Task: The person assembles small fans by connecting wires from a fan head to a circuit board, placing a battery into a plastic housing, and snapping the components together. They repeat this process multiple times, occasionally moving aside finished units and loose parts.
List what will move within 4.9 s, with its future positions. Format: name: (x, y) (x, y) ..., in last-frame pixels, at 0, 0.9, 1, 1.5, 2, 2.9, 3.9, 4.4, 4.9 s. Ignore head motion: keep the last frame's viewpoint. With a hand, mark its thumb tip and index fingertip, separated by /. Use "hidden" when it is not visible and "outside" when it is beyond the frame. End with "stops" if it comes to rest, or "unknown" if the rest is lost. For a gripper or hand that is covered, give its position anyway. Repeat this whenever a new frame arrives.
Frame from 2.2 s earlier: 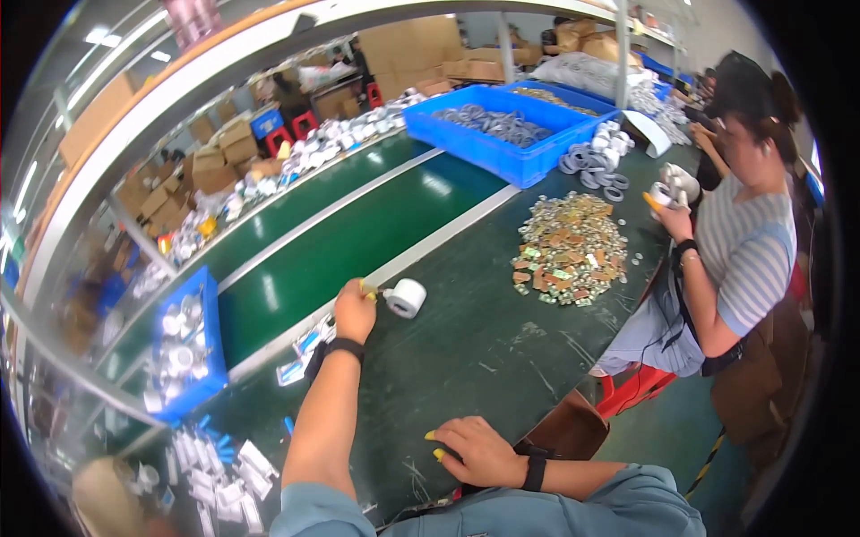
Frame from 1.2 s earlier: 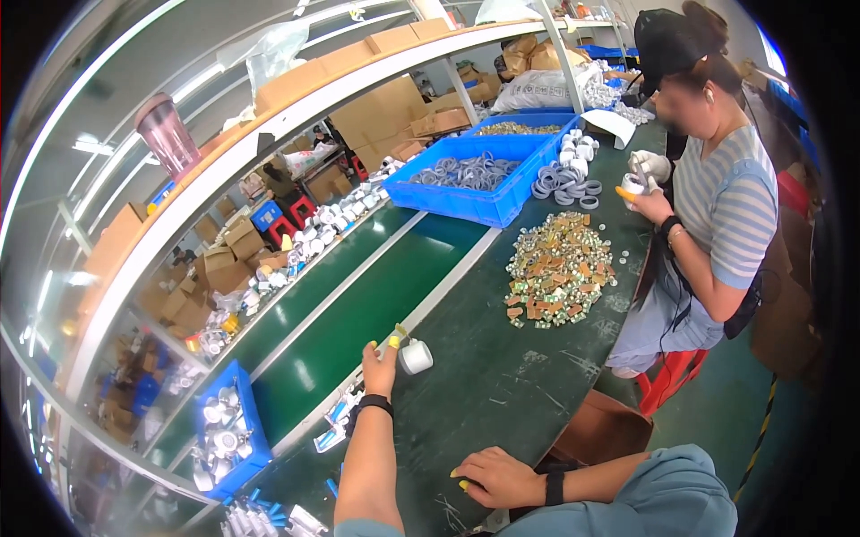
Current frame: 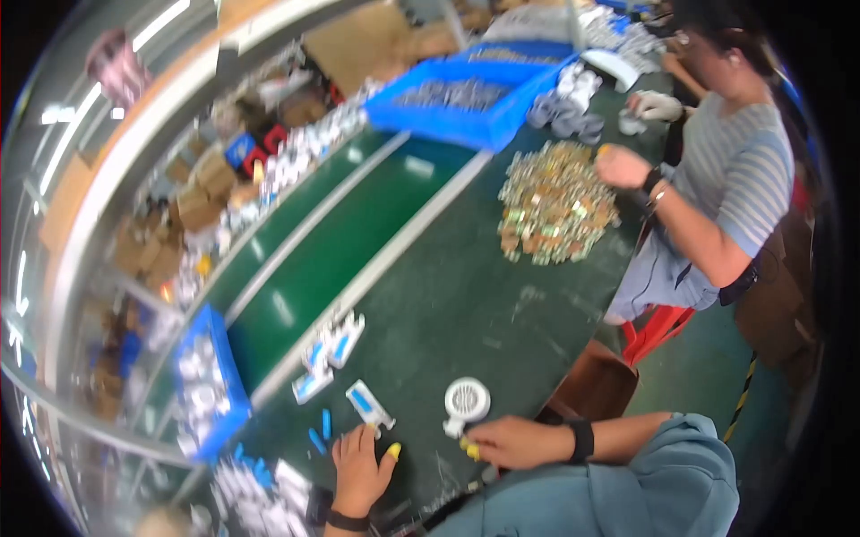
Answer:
white plastic housing with blue battery: (368, 404) (326, 449) (315, 458) (327, 493) (331, 475) (357, 448) (359, 446) (368, 441) (361, 435)
left hand: (396, 454)/(372, 426) (415, 466)/(413, 454) (422, 471)/(419, 458) (448, 469)/(438, 454) (444, 476)/(435, 463) (446, 472)/(446, 459) stops

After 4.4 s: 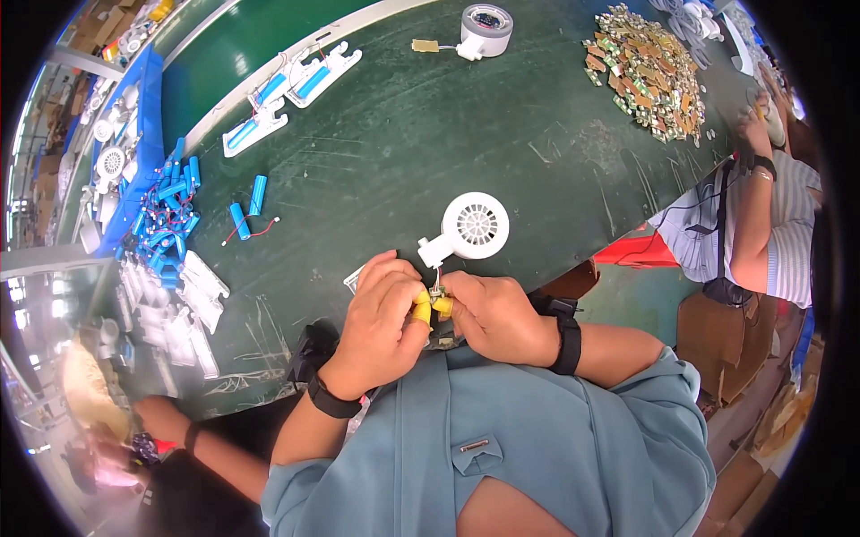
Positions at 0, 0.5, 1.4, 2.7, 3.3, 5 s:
white fan head with wired circuit board: (485, 30) (485, 30) (485, 30) (485, 30) (490, 30) (431, 215)
white plastic housing with blue battery: (357, 281) (344, 274) (415, 334) hidden hidden hidden
white plastic housing with blue battery: (321, 75) (321, 75) (321, 75) (333, 68) (360, 214) (398, 351)
left hand: (414, 317)/(422, 295) (414, 313)/(418, 293) (401, 309)/(410, 285) (353, 114)/(337, 78) (347, 245)/(336, 206) (388, 322)/(393, 298)
right hand: (449, 306)/(444, 290) (452, 303)/(439, 307) (459, 306)/(450, 308) (455, 305)/(444, 300) (418, 60)/(435, 48) (431, 313)/(416, 313)

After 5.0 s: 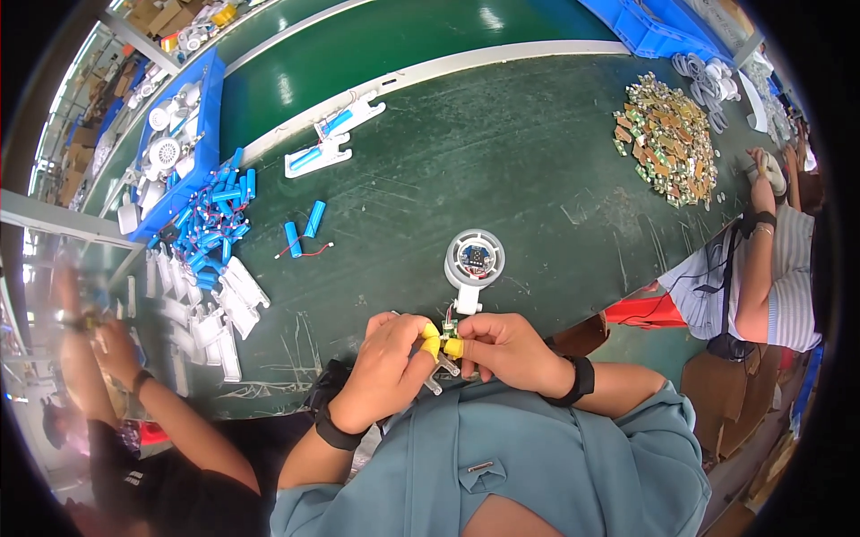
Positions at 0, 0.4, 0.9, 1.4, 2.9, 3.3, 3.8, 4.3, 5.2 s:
white fan head with wired circuit board: (474, 259) (472, 260) (470, 265) (468, 266) (240, 314) hidden hidden hidden hidden
white fan head with wired circuit board: hidden hidden hidden hidden (574, 136) (574, 136) (574, 136) (568, 141) (517, 179)
white plastic housing with blue battery: (433, 375) (429, 371) (437, 374) (435, 366) (198, 327) (146, 334) hidden hidden hidden
white plastic housing with blue battery: (347, 117) (347, 117) (347, 117) (347, 117) (347, 117) (347, 117) (347, 117) (347, 117) (439, 255)
white plastic housing with blue battery: (316, 157) (316, 157) (316, 157) (316, 157) (316, 157) (316, 157) (316, 157) (316, 157) (404, 297)
left hand: (421, 350)/(429, 329) (427, 353)/(433, 335) (430, 354)/(433, 338) (419, 351)/(430, 333) (173, 309)/(173, 294) (126, 325)/(125, 315) (335, 274)/(330, 252) (339, 267)/(334, 247) (397, 324)/(408, 282)
right hand: (459, 347)/(446, 346) (460, 346)/(448, 348) (459, 348)/(456, 355) (456, 351)/(442, 355) (473, 365)/(450, 365) (468, 364)/(446, 363) (472, 357)/(453, 357) (565, 110)/(580, 100) (553, 277)/(542, 258)

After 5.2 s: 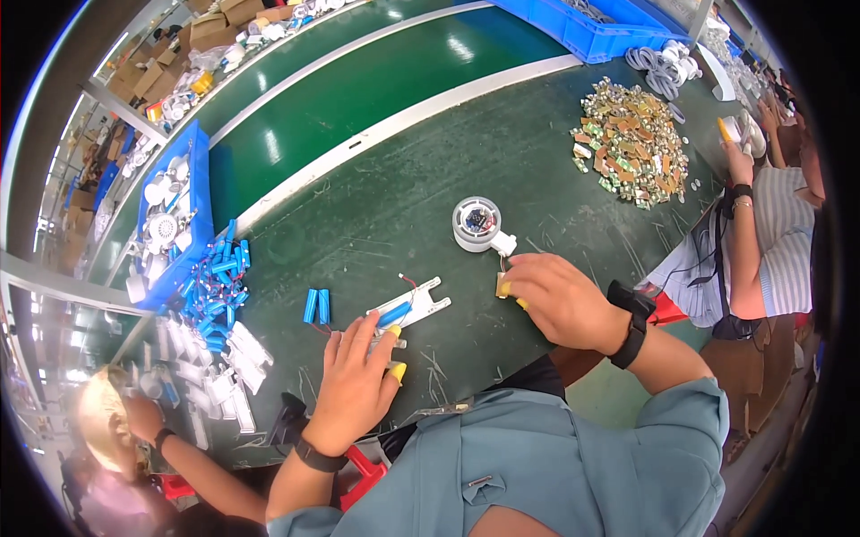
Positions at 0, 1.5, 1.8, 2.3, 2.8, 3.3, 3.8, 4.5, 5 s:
white fan head with wired circuit board: (476, 224) (476, 228) (488, 249) (472, 300) (470, 300) (470, 302) (457, 310) (449, 308) (445, 312)
white plastic housing with blue battery: (407, 309) (383, 342) (383, 343) (402, 354) (405, 357) (402, 353) (415, 351) (427, 353) (433, 353)
white plastic housing with blue battery: (383, 349) (350, 367) stops
left hand: (388, 371)/(392, 332) (407, 368)/(404, 350) (403, 373)/(401, 355) (432, 388)/(434, 372) (436, 393)/(441, 375) (438, 389)/(440, 372) (429, 394)/(430, 378) stops
right hand: (527, 308)/(512, 293) (529, 274)/(502, 278) (516, 315)/(509, 316) (462, 376)/(451, 383) (464, 378)/(453, 383) (467, 379)/(462, 388) (455, 384)/(450, 389) (442, 381)/(445, 385) (440, 388)/(443, 383)

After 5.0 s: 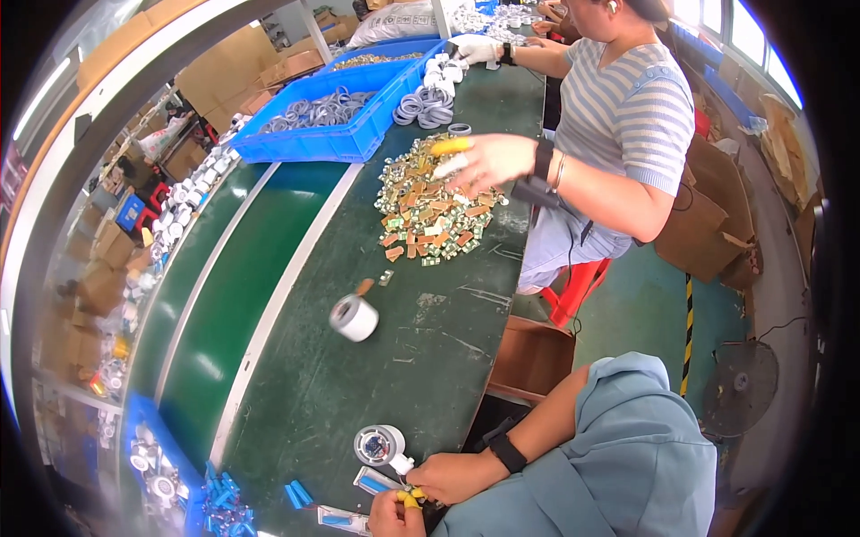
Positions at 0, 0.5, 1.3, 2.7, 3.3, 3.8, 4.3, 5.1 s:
white fan head with wired circuit board: (379, 446) (386, 430) (391, 431) (388, 437) (323, 529) hidden hidden hidden
white fan head with wired circuit board: (353, 318) (353, 318) (353, 318) (353, 318) (353, 318) (353, 318) (353, 318) (364, 381)
white plastic housing with blue battery: (376, 483) (376, 480) (377, 478) (374, 479) outside hidden hidden hidden
left hand: (413, 500)/(404, 492) (414, 497)/(409, 484) (419, 496)/(411, 485) (412, 505)/(409, 486) outside/(286, 535) outside (385, 515)/(371, 501) (379, 515)/(365, 503)
right hand: (421, 495)/(423, 489) (434, 481)/(432, 486) (436, 478)/(436, 485) (434, 482)/(429, 494) (440, 467)/(437, 469) (438, 472)/(434, 473) (364, 396)/(359, 392) (391, 426)/(366, 433)

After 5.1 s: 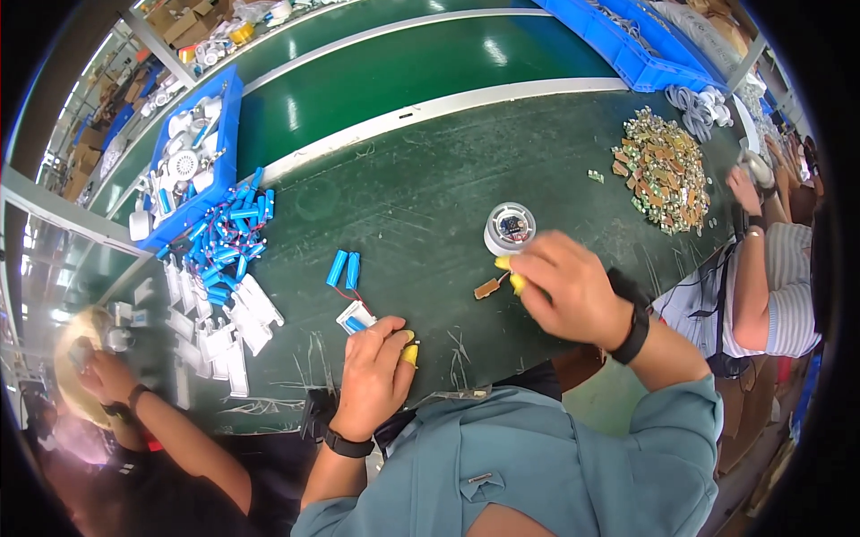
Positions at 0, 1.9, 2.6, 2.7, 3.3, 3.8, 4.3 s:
white fan head with wired circuit board: (509, 228) (500, 301) (493, 312) (494, 312) (494, 313) (492, 312) (486, 319)
white plastic housing with blue battery: (359, 322) (461, 399) (452, 415) (452, 418) (465, 412) (465, 413) (459, 416)
left hand: (405, 356)/(409, 335) (453, 383)/(459, 363) (452, 389)/(454, 374) (451, 391)/(453, 376) (456, 391)/(457, 374) (453, 391)/(458, 375) (445, 394)/(460, 380)
right hand: (527, 290)/(508, 274) (493, 374)/(483, 375) (487, 383)/(472, 376) (487, 383)/(472, 375) (487, 383)/(476, 376) (484, 388)/(478, 379) (480, 389)/(469, 394)

